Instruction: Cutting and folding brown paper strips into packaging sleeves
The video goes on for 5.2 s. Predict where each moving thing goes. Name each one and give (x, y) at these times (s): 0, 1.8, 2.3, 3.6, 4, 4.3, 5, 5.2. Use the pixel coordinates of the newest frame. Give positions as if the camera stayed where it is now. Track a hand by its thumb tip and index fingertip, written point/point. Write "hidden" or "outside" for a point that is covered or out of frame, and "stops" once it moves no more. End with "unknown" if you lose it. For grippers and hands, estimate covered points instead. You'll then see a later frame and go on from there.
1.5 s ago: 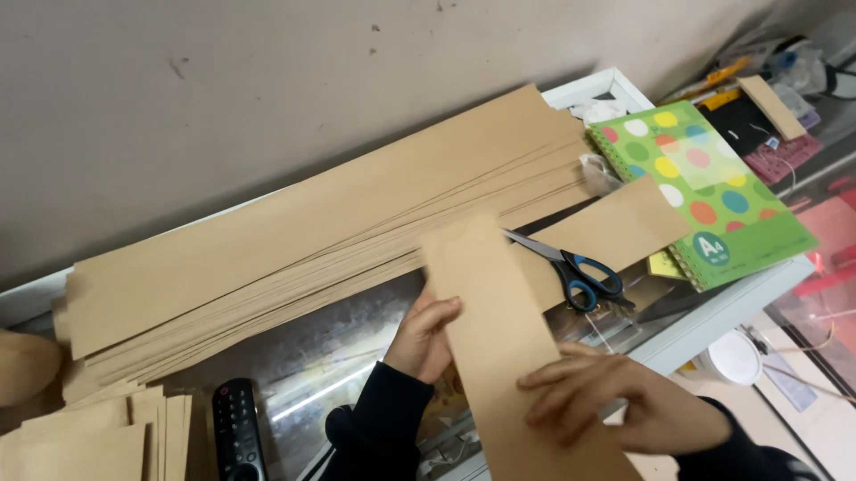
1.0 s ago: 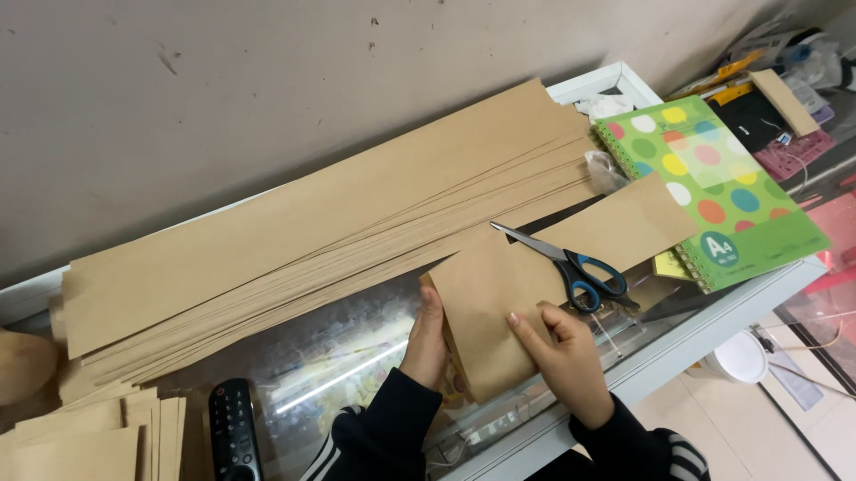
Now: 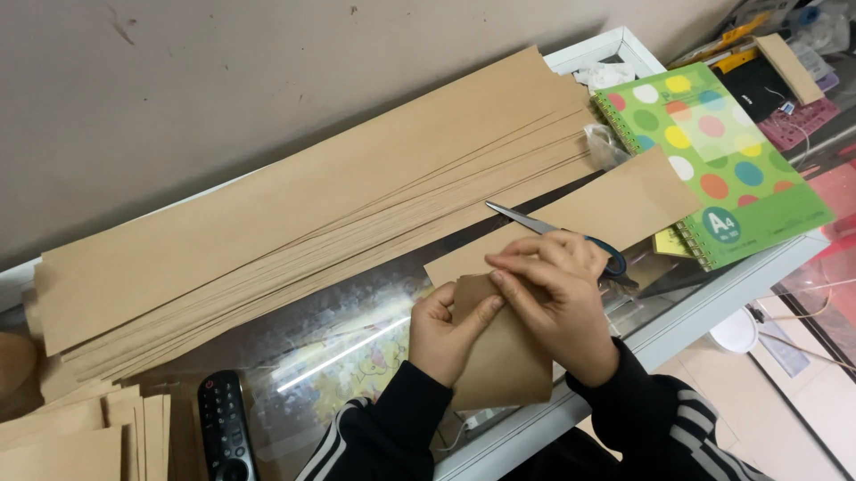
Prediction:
brown paper strip: (502, 350) (552, 330) (530, 327) (530, 388) (536, 376) (534, 401) (563, 384) (562, 409)
left hand: (498, 300)/(483, 300) (455, 297)/(459, 310) (453, 292)/(454, 296) (502, 315)/(508, 311) (497, 315)/(503, 313) (505, 322)/(510, 323) (472, 307)/(484, 285) (507, 320)/(516, 317)
right hand: (494, 274)/(487, 258) (679, 344)/(669, 347) (626, 327)/(621, 326) (524, 315)/(515, 313) (589, 308)/(588, 303) (532, 327)/(529, 320) (588, 320)/(585, 322) (559, 331)/(555, 327)

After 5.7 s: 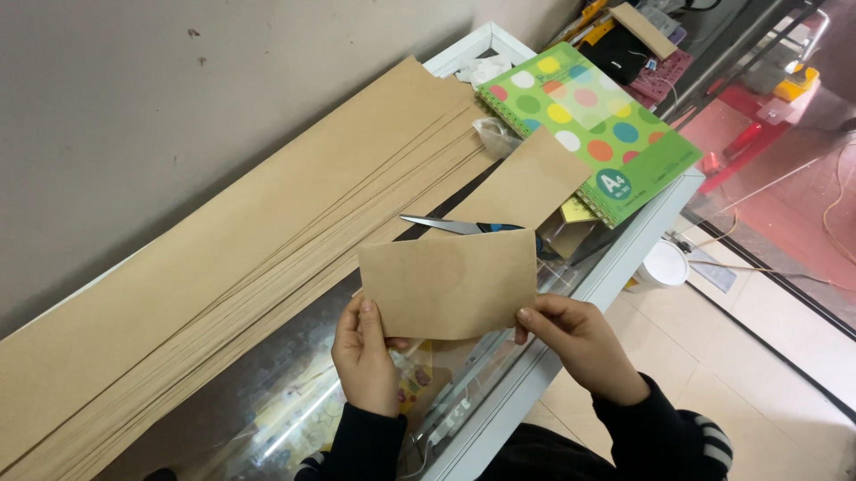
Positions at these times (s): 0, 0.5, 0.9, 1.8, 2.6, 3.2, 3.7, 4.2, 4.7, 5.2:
brown paper strip: (448, 285) (406, 319) (384, 288) (342, 303) (322, 313) (329, 314) (330, 316) (334, 313) (327, 305) (347, 286)
blue and black scissors: (475, 228) (475, 228) (483, 238) (500, 257) (475, 410) (428, 367) (424, 365) (425, 367) (422, 370) (415, 359)
left hand: (365, 306)/(372, 293) (432, 412)/(477, 355) (378, 305)/(396, 319) (373, 302)/(348, 293) (365, 306)/(339, 296) (372, 306)/(356, 297) (373, 305)/(361, 297) (376, 304)/(363, 296) (375, 306)/(356, 314) (374, 305)/(378, 311)
right hand: (521, 315)/(519, 337) (494, 319)/(461, 331) (501, 228)/(497, 225) (501, 266)/(503, 248) (513, 440)/(470, 423) (448, 401)/(425, 374) (442, 399)/(419, 370) (444, 399)/(422, 371) (437, 403)/(429, 374) (448, 400)/(427, 367)

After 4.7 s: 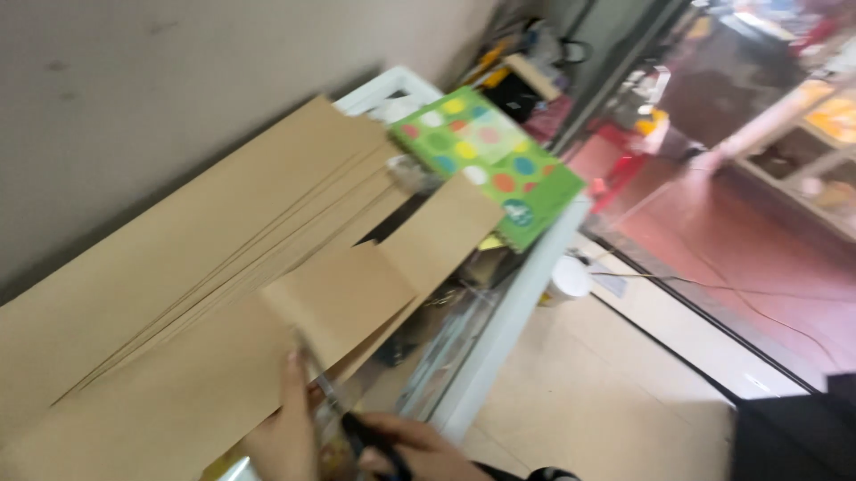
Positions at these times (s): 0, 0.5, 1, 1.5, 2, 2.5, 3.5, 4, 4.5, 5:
brown paper strip: (234, 363) (259, 337) (260, 347) (248, 364) (251, 361) (254, 360) (258, 361) (264, 360) (269, 358) (271, 358)
blue and black scissors: (348, 421) (383, 399) (380, 396) (346, 418) (314, 435) (313, 433) (313, 423) (315, 415) (315, 409) (312, 405)
left hand: (292, 357)/(271, 368) (291, 354)/(297, 360) (299, 353)/(292, 369) (296, 356)/(272, 353) (292, 356)/(284, 350) (282, 356)/(286, 353) (291, 354)/(306, 366) (294, 354)/(289, 356) (297, 357)/(286, 353) (293, 358)/(282, 351)
right hand: (365, 456)/(354, 424) (377, 449)/(354, 416) (374, 448)/(349, 417) (363, 456)/(348, 422) (362, 461)/(344, 421) (362, 463)/(342, 421) (358, 457)/(338, 418) (359, 448)/(343, 407) (359, 441)/(342, 405) (355, 441)/(340, 404)

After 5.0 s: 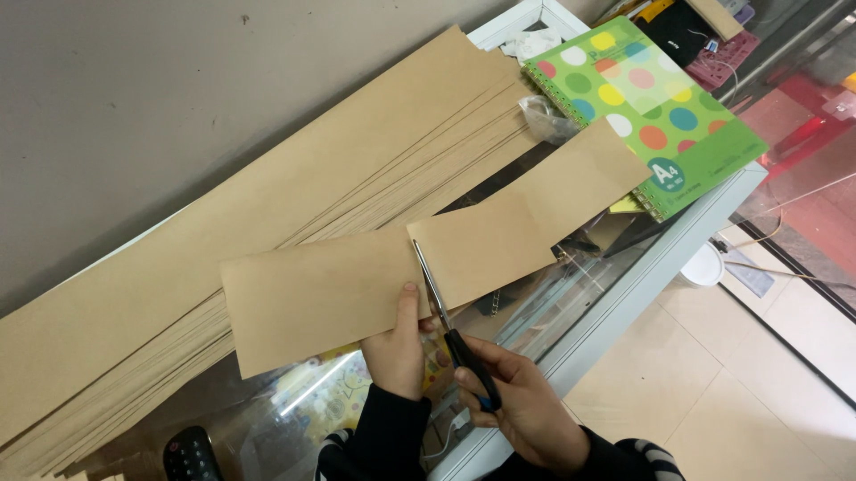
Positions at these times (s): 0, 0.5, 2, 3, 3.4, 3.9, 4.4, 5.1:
brown paper strip: (388, 283) (388, 285) (364, 294) (307, 315) (311, 284) (379, 225) (468, 230) (474, 291)
brown paper piece: hidden hidden (481, 260) (475, 285) (480, 315) (469, 243) (473, 221) (479, 289)
blue and black scissors: (451, 331) (445, 327) (444, 322) (540, 222) (550, 270) stops
left hand: (407, 287)/(397, 279) (406, 288)/(408, 289) (402, 282)/(385, 280) (404, 295)/(403, 289) (397, 291)/(404, 309) (457, 307)/(450, 330) (419, 323)/(425, 264) (424, 304)/(445, 288)
right hand: (457, 374)/(444, 338) (455, 367)/(439, 335) (463, 369)/(442, 327) (541, 258)/(544, 229) (518, 294)/(520, 292) (512, 236)/(510, 240) (521, 236)/(530, 198) (494, 291)/(488, 265)

